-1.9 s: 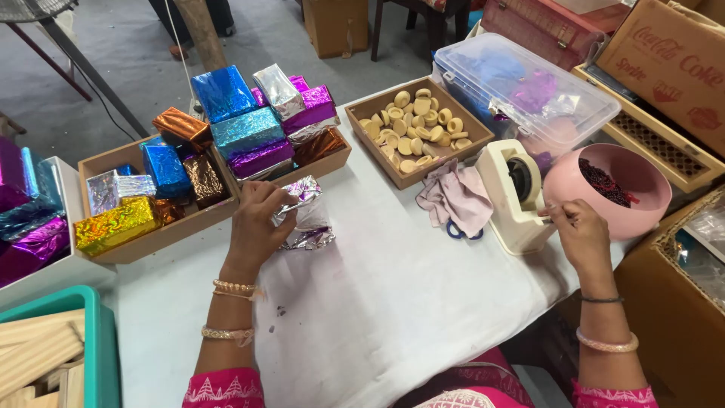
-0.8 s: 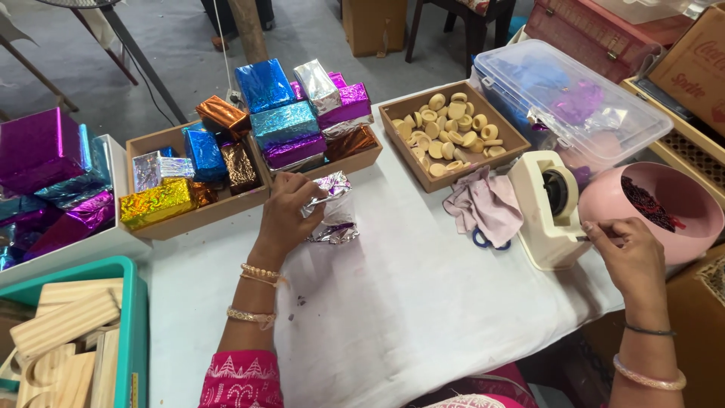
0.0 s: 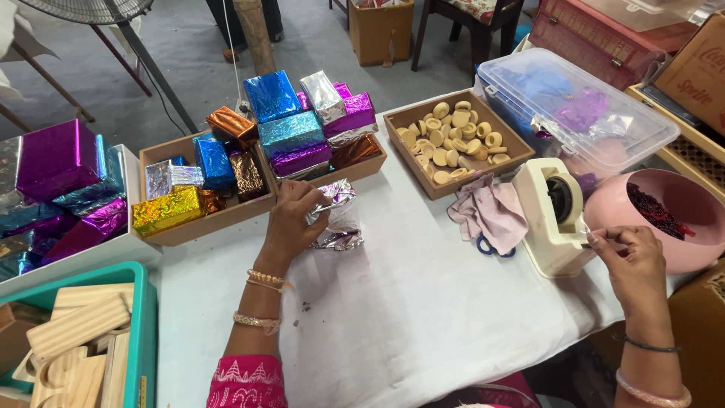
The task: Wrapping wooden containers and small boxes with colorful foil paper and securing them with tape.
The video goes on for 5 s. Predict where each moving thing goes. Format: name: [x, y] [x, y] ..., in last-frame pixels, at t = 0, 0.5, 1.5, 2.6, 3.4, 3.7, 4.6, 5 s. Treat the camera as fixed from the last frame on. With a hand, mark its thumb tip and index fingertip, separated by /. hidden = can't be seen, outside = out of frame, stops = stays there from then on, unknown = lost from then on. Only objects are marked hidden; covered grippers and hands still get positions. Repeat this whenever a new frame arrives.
strip of clear tape: [586, 229] [598, 240] [596, 256] [385, 203] [337, 188] [340, 191] hidden hidden
left hand: [325, 212]/[324, 204] [326, 211]/[326, 204] [325, 211]/[325, 203] [332, 211]/[327, 204] [330, 216]/[327, 202] [329, 212]/[327, 204] [337, 214]/[321, 177] [329, 208]/[310, 173]
right hand: [592, 238]/[596, 235] [603, 244]/[620, 233] [599, 259]/[596, 260] [384, 203]/[389, 197] [334, 196]/[344, 183] [338, 199]/[341, 185] [343, 197]/[343, 187] [348, 173]/[351, 165]

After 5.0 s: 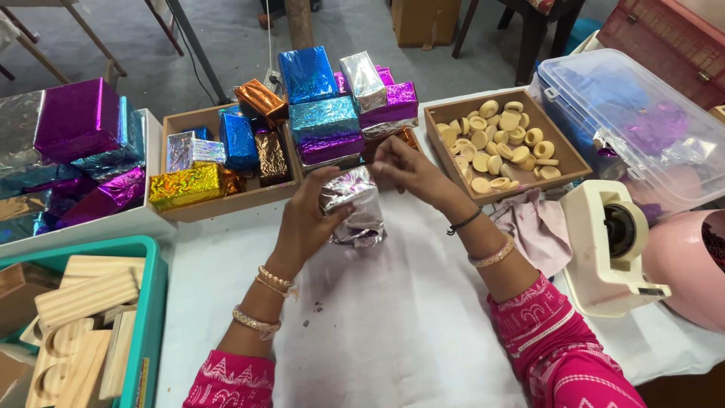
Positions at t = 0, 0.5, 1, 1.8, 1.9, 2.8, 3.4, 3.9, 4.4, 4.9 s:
box wrapped in silver and purple foil: [355, 207] [351, 164] [357, 167] [359, 203] [359, 204] [357, 200] [353, 206] [352, 197] [358, 197] [357, 193]
left hand: [352, 208]/[336, 169] [317, 186]/[294, 158] [350, 207]/[331, 186] [364, 209]/[347, 178] [365, 203]/[343, 178] [363, 193]/[348, 185] [335, 181]/[330, 175] [357, 220]/[342, 226] [361, 214]/[356, 197] [365, 219]/[363, 203]
right hand: [376, 172]/[379, 164] [389, 206]/[379, 199] [387, 180]/[378, 147] [372, 194]/[363, 173] [375, 192]/[364, 173] [366, 231]/[364, 222] [365, 214]/[358, 197] [365, 209]/[347, 196] [372, 183]/[362, 173] [371, 181]/[373, 158]

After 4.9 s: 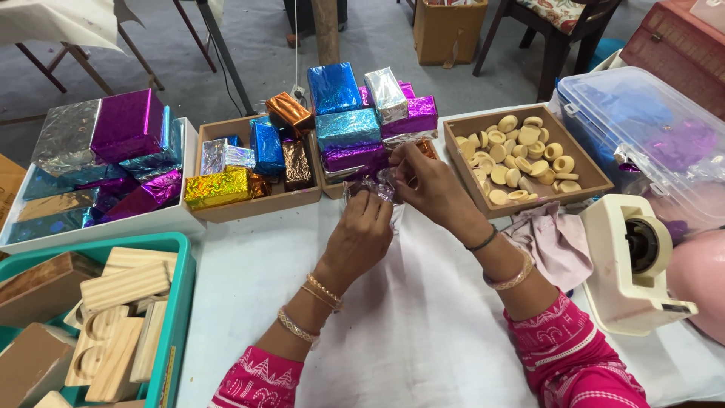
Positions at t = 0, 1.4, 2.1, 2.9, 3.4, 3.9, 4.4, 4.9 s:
box wrapped in silver and purple foil: [378, 197] [378, 195] [370, 212] [371, 209] [375, 206] [377, 200] stops
left hand: [386, 223]/[384, 206] [384, 221]/[385, 187] [354, 202]/[332, 188] [348, 179]/[342, 179] [358, 194]/[353, 187] [377, 208]/[374, 192] [386, 218]/[378, 191] [386, 219]/[381, 192]
right hand: [393, 186]/[396, 164] [389, 190]/[392, 177] [380, 199]/[372, 190] [380, 201]/[364, 190] [381, 199]/[367, 188] [381, 194]/[373, 174] [388, 190]/[376, 167] [381, 177]/[369, 157]

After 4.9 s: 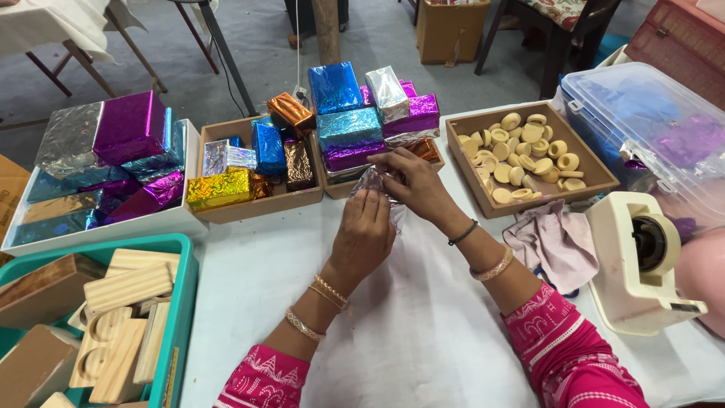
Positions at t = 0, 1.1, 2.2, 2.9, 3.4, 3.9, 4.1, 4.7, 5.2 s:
right hand: [383, 178]/[370, 157] [374, 173]/[373, 166] [390, 157]/[383, 159] [380, 172]/[380, 167] [379, 177]/[371, 164] [382, 178]/[375, 161] [382, 179]/[373, 162] [393, 159]/[384, 159] [377, 183]/[376, 161]

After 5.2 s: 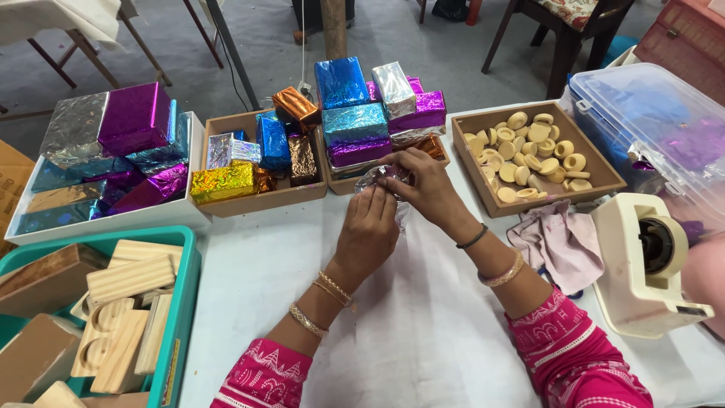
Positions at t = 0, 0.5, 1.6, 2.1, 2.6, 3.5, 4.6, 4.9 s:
box wrapped in silver and purple foil: [383, 189] [384, 189] [383, 204] [386, 206] [385, 204] [386, 205] [381, 209] [380, 209]
left hand: [391, 216]/[388, 189] [392, 218]/[389, 190] [367, 185]/[360, 164] [375, 182]/[371, 170] [374, 173]/[371, 166] [375, 175]/[374, 171] [369, 184]/[369, 180] [367, 192]/[365, 188]
right hand: [383, 182]/[381, 160] [391, 164]/[387, 158] [388, 185]/[386, 158] [389, 175]/[393, 164] [395, 174]/[390, 163] [386, 176]/[392, 165] [391, 183]/[390, 178] [394, 187]/[392, 183]

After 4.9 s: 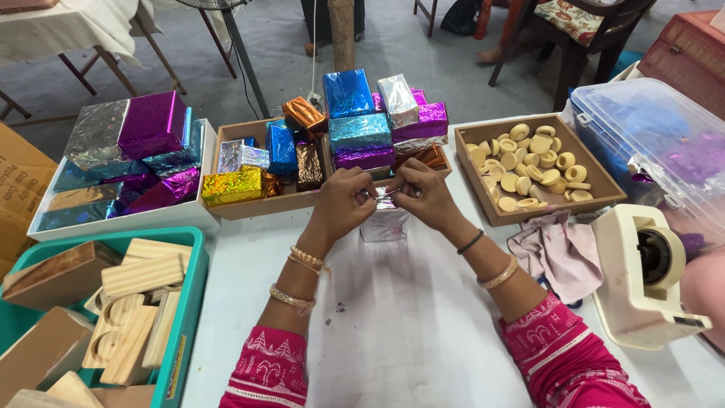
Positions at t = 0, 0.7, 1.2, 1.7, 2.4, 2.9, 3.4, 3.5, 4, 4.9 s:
strip of clear tape: hidden hidden hidden hidden hidden hidden hidden [665, 282] [661, 281] [678, 289]
left hand: [371, 198]/[369, 195] [376, 210]/[381, 187] [373, 220]/[383, 191] stops
right hand: [397, 194]/[395, 190] [399, 209]/[390, 196] [400, 208]/[389, 194] [402, 204]/[394, 194] [411, 195]/[404, 175] [536, 230]/[534, 209] [687, 291]/[686, 289] [677, 285]/[677, 287] [669, 288]/[676, 293] [682, 304]/[682, 299]

